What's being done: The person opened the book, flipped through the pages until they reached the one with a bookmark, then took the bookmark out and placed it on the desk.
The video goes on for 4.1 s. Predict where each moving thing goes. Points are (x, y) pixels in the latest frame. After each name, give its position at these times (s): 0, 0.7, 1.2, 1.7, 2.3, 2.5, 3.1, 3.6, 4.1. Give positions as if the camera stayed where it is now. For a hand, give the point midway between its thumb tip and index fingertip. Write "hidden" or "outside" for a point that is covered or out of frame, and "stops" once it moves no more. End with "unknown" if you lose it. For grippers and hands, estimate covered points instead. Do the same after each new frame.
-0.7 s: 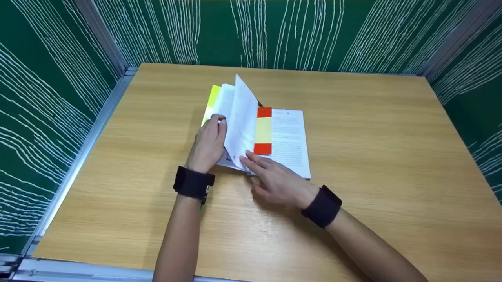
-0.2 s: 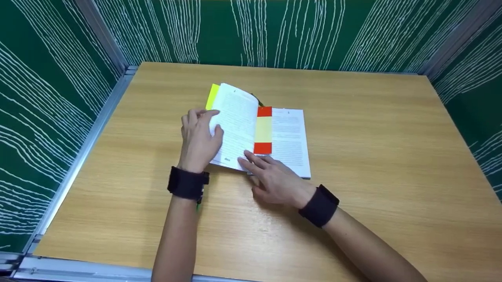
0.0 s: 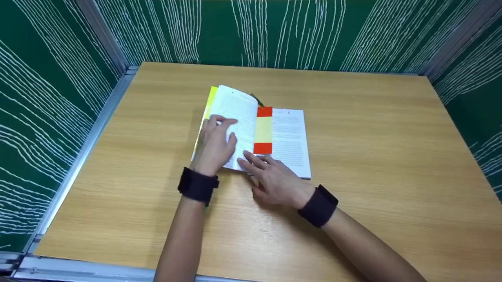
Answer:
red and yellow bookmark with tassel: (264, 130) (264, 130) (264, 130) (264, 130) (262, 129) (262, 129) (273, 121) (322, 115) (321, 139)
left hand: (245, 126) (250, 145) stops
right hand: (256, 172) (254, 173) (278, 143) (280, 142) (278, 140) (278, 140) (292, 133) (340, 127) (343, 151)

